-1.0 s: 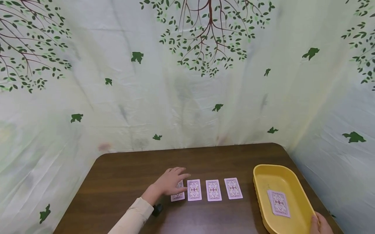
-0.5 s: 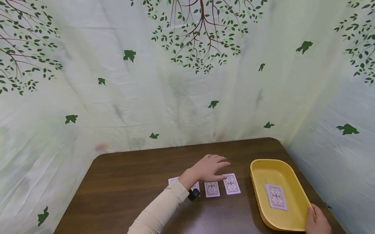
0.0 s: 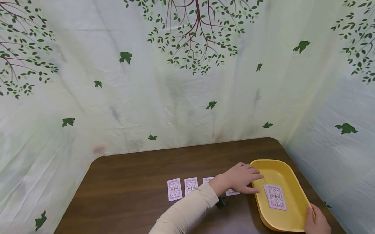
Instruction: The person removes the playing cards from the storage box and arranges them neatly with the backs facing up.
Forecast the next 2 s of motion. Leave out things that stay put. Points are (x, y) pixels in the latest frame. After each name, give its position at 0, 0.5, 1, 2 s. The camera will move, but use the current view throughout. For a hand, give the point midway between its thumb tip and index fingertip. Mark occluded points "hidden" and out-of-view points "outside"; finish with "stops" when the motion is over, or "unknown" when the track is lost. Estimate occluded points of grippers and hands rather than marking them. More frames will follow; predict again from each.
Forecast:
left hand: (256, 184) (275, 201) (278, 205) (281, 203)

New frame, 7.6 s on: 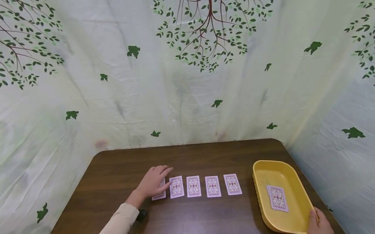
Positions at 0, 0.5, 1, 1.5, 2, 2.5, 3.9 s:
left hand: (168, 176) (221, 173) (267, 197) (281, 203) (283, 203) (280, 205) (284, 203)

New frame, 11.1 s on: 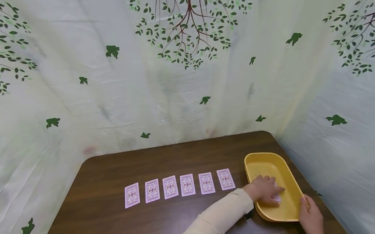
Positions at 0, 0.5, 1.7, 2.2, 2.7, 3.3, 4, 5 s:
pink-backed playing card: (274, 192) (274, 191) (275, 191) (277, 192) (280, 183) (250, 184) (244, 207) (239, 209)
left hand: (277, 197) (277, 200) (277, 196) (274, 199) (276, 189) (249, 189) (241, 213) (237, 213)

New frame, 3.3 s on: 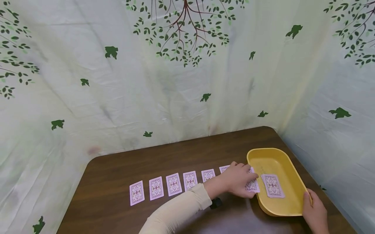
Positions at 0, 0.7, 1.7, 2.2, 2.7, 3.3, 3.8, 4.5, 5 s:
pink-backed playing card: (251, 180) (246, 203) (241, 205) (241, 204) (240, 205) (240, 209) stops
left hand: (251, 185) (244, 209) (240, 209) (240, 207) (240, 207) (246, 190) (265, 179) (278, 192) (277, 195)

